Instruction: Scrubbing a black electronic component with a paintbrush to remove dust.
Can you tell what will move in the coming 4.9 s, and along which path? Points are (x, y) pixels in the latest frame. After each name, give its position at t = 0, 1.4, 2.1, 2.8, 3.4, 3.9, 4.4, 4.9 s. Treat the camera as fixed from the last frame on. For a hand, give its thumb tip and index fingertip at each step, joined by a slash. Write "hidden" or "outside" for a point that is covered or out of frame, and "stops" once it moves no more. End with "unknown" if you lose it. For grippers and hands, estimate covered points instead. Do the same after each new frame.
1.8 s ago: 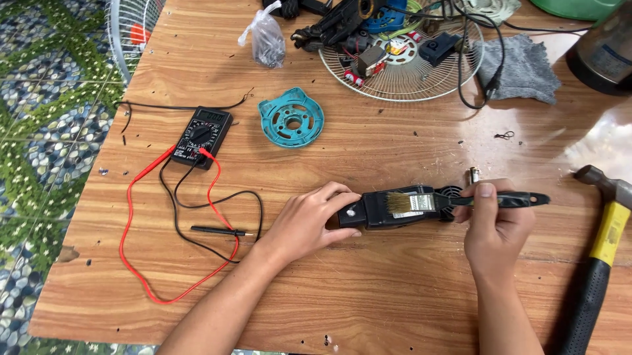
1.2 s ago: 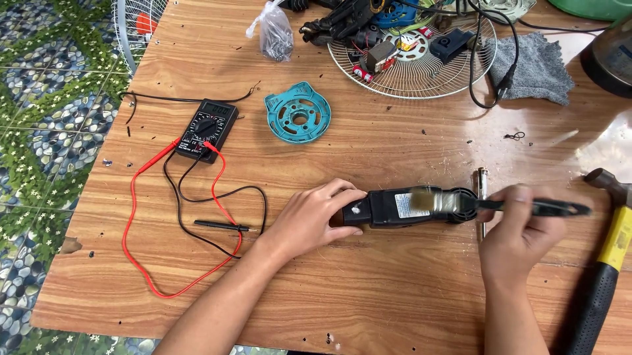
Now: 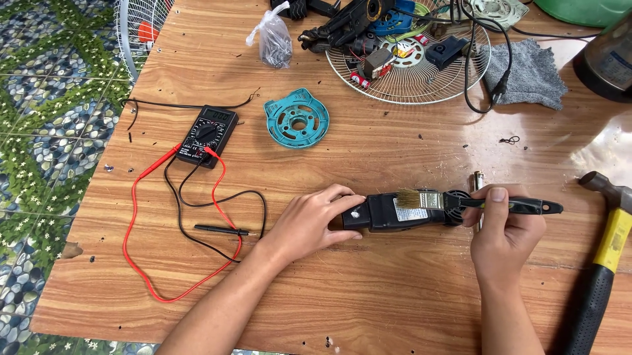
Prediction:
black-handled paintbrush: (476, 203) (476, 203) (492, 207) (500, 204) (467, 206) (479, 199) (485, 196) (487, 201)
right hand: (499, 189)/(477, 200) (499, 189)/(478, 201) (517, 197)/(496, 205) (528, 189)/(504, 203) (485, 188)/(467, 201) (499, 186)/(477, 194) (505, 184)/(486, 190) (507, 191)/(489, 195)

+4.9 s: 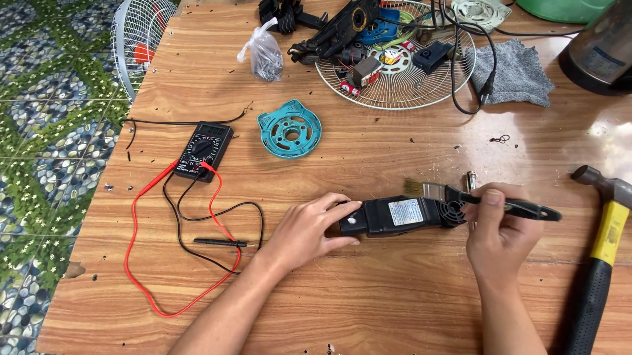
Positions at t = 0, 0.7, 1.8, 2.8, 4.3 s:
black-handled paintbrush: (478, 201) (474, 203) (480, 200) (491, 199) (457, 209)
right hand: (496, 190)/(479, 195) (493, 186)/(471, 197) (499, 190)/(480, 196) (514, 185)/(489, 195) (470, 187)/(456, 206)

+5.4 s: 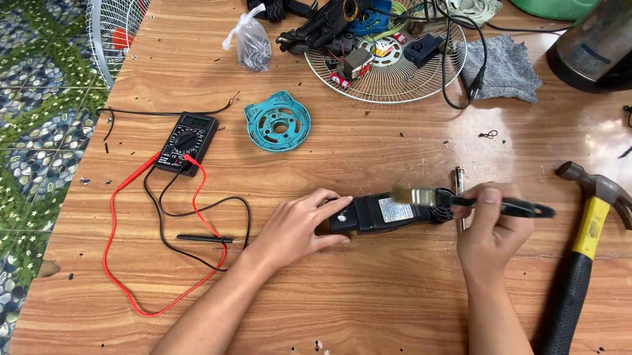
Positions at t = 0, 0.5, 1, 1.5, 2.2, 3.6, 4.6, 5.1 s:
black-handled paintbrush: (470, 202) (474, 202) (468, 202) (481, 193) (458, 195) (398, 207) (411, 219) (421, 215)
left hand: (346, 240)/(350, 199) (346, 239)/(349, 197) (346, 240)/(351, 198) (349, 243)/(351, 197) (348, 243)/(350, 193) (338, 240)/(337, 165) (347, 243)/(329, 161) (348, 245)/(332, 161)
right hand: (493, 189)/(469, 198) (492, 189)/(479, 196) (487, 189)/(470, 197) (508, 187)/(492, 191) (482, 182)/(464, 190) (394, 205)/(389, 203) (424, 211)/(414, 212) (436, 208)/(423, 208)

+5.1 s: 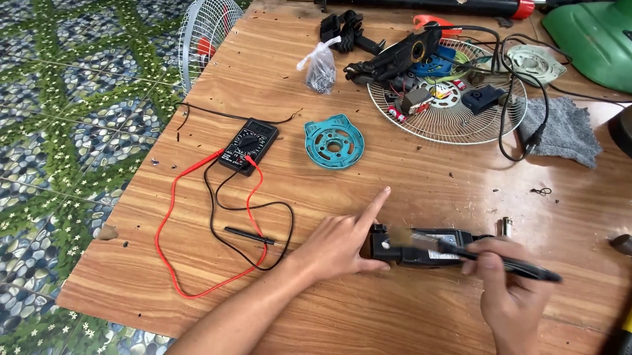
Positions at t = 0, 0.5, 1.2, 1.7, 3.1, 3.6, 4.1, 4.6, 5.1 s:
black-handled paintbrush: (470, 255) (492, 252) (541, 254) (535, 260) (514, 240) (585, 249) (539, 237) (502, 241) (490, 243)
left hand: (388, 270)/(386, 187) (389, 273)/(390, 189) (388, 272)/(390, 192) (387, 270)/(392, 193) (389, 272)/(392, 195) (390, 271)/(392, 194) (389, 271)/(392, 197) stops
right hand: (488, 252)/(472, 249) (513, 243)/(495, 244) (572, 244)/(547, 251) (561, 255)/(538, 255) (530, 232)/(513, 236) (620, 244)/(594, 251) (571, 236)/(547, 235) (520, 232)/(501, 236) (503, 232)/(486, 242)

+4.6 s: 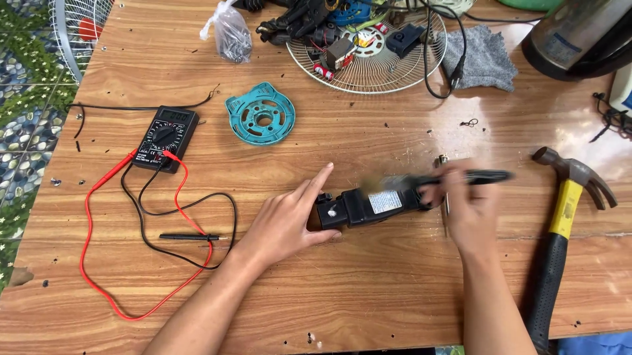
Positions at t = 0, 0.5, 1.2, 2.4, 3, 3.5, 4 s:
black-handled paintbrush: (436, 180) (426, 186) (434, 180) (428, 186) (471, 183) (486, 178) (448, 186)
right hand: (451, 169)/(435, 176) (435, 173)/(422, 186) (447, 165)/(429, 179) (439, 167)/(426, 184) (490, 154)/(465, 187) (508, 152)/(479, 175) (456, 163)/(441, 191)

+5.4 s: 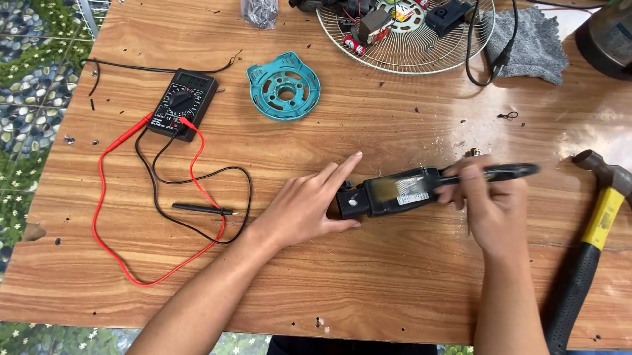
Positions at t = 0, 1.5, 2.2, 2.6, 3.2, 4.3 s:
black-handled paintbrush: (452, 180) (480, 173) (493, 172) (501, 181) (461, 183) (481, 175)
left hand: (359, 227)/(358, 151) (357, 228)/(358, 153) (357, 228)/(360, 153) (359, 227)/(360, 152) (350, 229)/(362, 152) (358, 224)/(355, 180)
right hand: (466, 164)/(450, 178) (498, 156)/(479, 169) (520, 154)/(487, 167) (525, 150)/(493, 186) (476, 158)/(455, 182) (505, 155)/(479, 173)

